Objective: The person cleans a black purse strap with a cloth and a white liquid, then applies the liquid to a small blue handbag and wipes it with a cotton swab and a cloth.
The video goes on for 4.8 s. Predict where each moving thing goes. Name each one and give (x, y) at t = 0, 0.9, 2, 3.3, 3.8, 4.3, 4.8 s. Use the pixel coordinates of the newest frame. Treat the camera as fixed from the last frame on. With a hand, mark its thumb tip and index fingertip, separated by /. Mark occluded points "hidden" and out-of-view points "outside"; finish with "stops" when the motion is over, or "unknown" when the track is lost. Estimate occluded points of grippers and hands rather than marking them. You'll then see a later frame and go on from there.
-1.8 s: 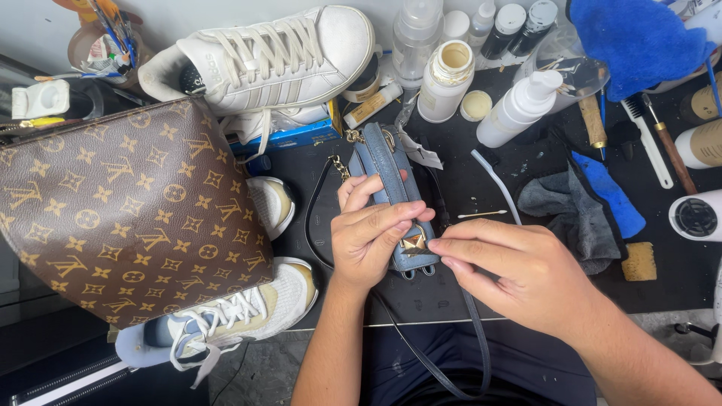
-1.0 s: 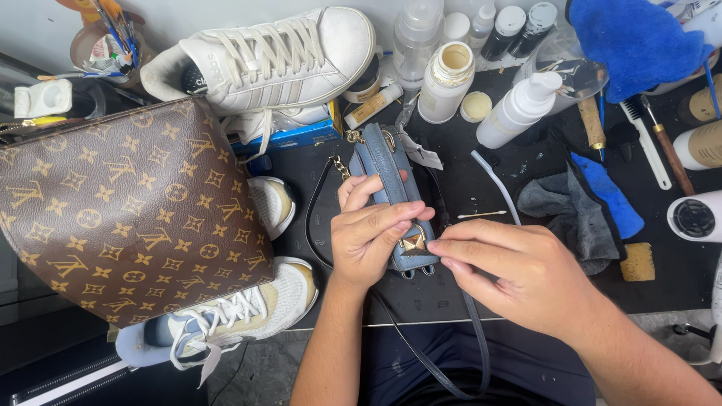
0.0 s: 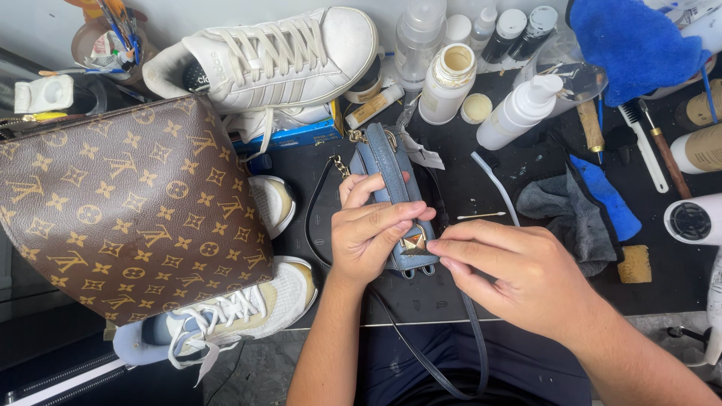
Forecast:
red utility knife: (479, 267) (479, 261) (516, 223) (509, 224) (473, 244) (468, 247) (468, 252)
left hand: (416, 222)/(423, 202) (415, 222)/(421, 203) (415, 238)/(423, 217) (403, 224)/(419, 197) stops
right hand: (446, 262)/(435, 242) (446, 260)/(435, 241) (506, 222)/(514, 197) (494, 227)/(500, 205) (472, 256)/(474, 235) (465, 257)/(469, 238) (464, 259)/(466, 240)

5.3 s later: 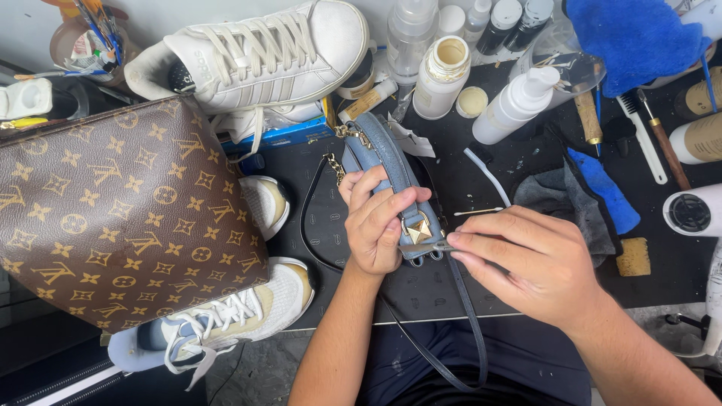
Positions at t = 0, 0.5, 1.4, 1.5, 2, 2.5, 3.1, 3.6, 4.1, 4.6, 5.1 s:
small blue handbag: (390, 184) (391, 184) (380, 188) (380, 188) (381, 189) (381, 189) (382, 189) (383, 187) (375, 190) (402, 189) (384, 191)
red utility knife: (460, 247) (461, 243) (471, 234) (472, 236) (474, 236) (473, 238) (475, 243) (487, 232) (566, 195) (535, 205) (525, 201)
left hand: (397, 219)/(413, 189) (397, 220)/(413, 190) (379, 225)/(388, 190) (380, 225)/(389, 190) (381, 226)/(392, 191) (381, 224)/(391, 191) (383, 225)/(393, 190) (388, 225)/(392, 189) (387, 231)/(330, 184) (411, 229)/(413, 195) (433, 251)/(408, 208)
right hand: (456, 252)/(459, 232) (462, 250)/(460, 233) (445, 239)/(437, 220) (444, 240)/(436, 222) (446, 243)/(439, 224) (443, 243)/(438, 225) (444, 243)/(439, 224) (465, 234)/(462, 215) (556, 196)/(559, 176) (497, 216)/(502, 200) (526, 217)/(535, 201)

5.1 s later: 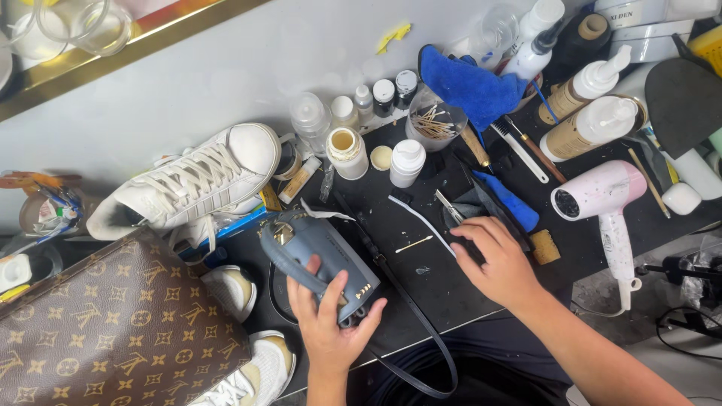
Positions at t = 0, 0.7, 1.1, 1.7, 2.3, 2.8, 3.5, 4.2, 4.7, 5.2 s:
small blue handbag: (322, 259) (314, 255) (321, 278) (311, 266) (306, 267) (307, 267) (307, 266) (308, 265) (300, 265) (302, 264)
red utility knife: (463, 226) (467, 226) (440, 245) stops
white foam pump bottle: (407, 164) (407, 164) (407, 164) (422, 199) (376, 291) (373, 288) (376, 192) (367, 184) stops
left hand: (380, 300)/(343, 271) (325, 306)/(320, 277) (304, 307)/(275, 267) (298, 275)/(277, 259) (317, 256)/(303, 252) (314, 257)/(302, 253) (307, 261)/(293, 256) stops
right hand: (455, 246)/(456, 232) (462, 243)/(459, 230) (413, 246)/(424, 221) (404, 210)/(429, 172) (388, 316)/(345, 296) (384, 312)/(340, 297) (375, 209)/(388, 142) (377, 200)/(386, 136) (445, 135)/(434, 125) (443, 126)/(436, 123)

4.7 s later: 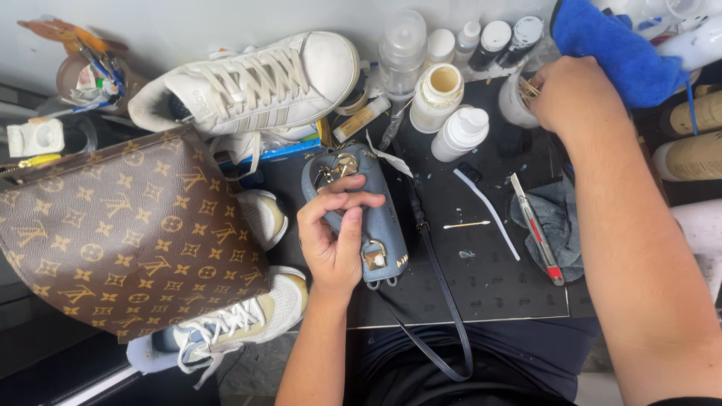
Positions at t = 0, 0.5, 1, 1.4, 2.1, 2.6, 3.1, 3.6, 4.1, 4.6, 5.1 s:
cotton swab: hidden hidden (472, 261) (415, 257) (413, 258) (409, 257) (416, 256) (410, 260) (397, 268) (405, 263) (407, 253)
right hand: (545, 98)/(534, 83) (553, 86)/(545, 80) (477, 261)/(472, 250) (415, 262)/(412, 253) (415, 265)/(411, 256) (414, 264)/(408, 254) (416, 258)/(409, 248) (413, 259)/(406, 250) (405, 262)/(401, 253) (408, 261)/(404, 250) (409, 255)/(404, 244)

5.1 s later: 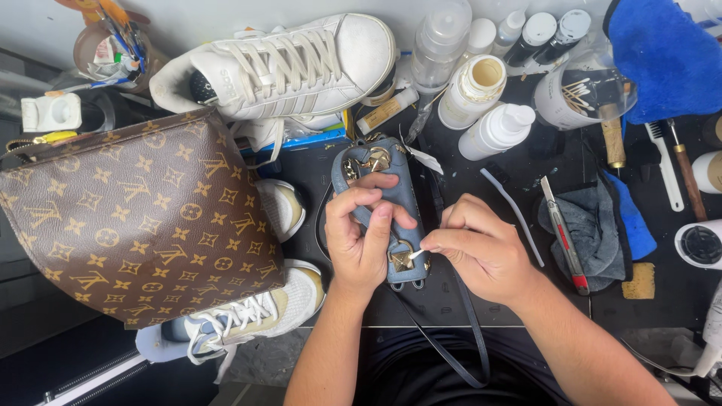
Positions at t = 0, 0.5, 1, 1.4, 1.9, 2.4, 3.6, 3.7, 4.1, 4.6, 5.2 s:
cotton swab: (426, 249) (426, 252) (427, 246) (424, 253) (423, 250) (431, 268) (444, 257) (439, 268) (444, 252) stops
left hand: (386, 208)/(375, 194) (389, 207)/(378, 193) (390, 207)/(379, 193) (387, 206)/(376, 192) (388, 206)/(377, 192) (390, 204)/(380, 192) (393, 202)/(383, 190) (393, 202)/(382, 189) (397, 200)/(388, 186) (395, 201)/(386, 187) (405, 201)/(395, 187)
right hand: (428, 251)/(424, 240) (430, 251)/(424, 243) (429, 247)/(423, 241) (431, 245)/(423, 242) (427, 246)/(421, 241) (434, 272)/(435, 258) (439, 260)/(433, 248) (438, 263)/(432, 252) (440, 257)/(435, 244) (443, 258)/(434, 249) (446, 254)/(440, 246)

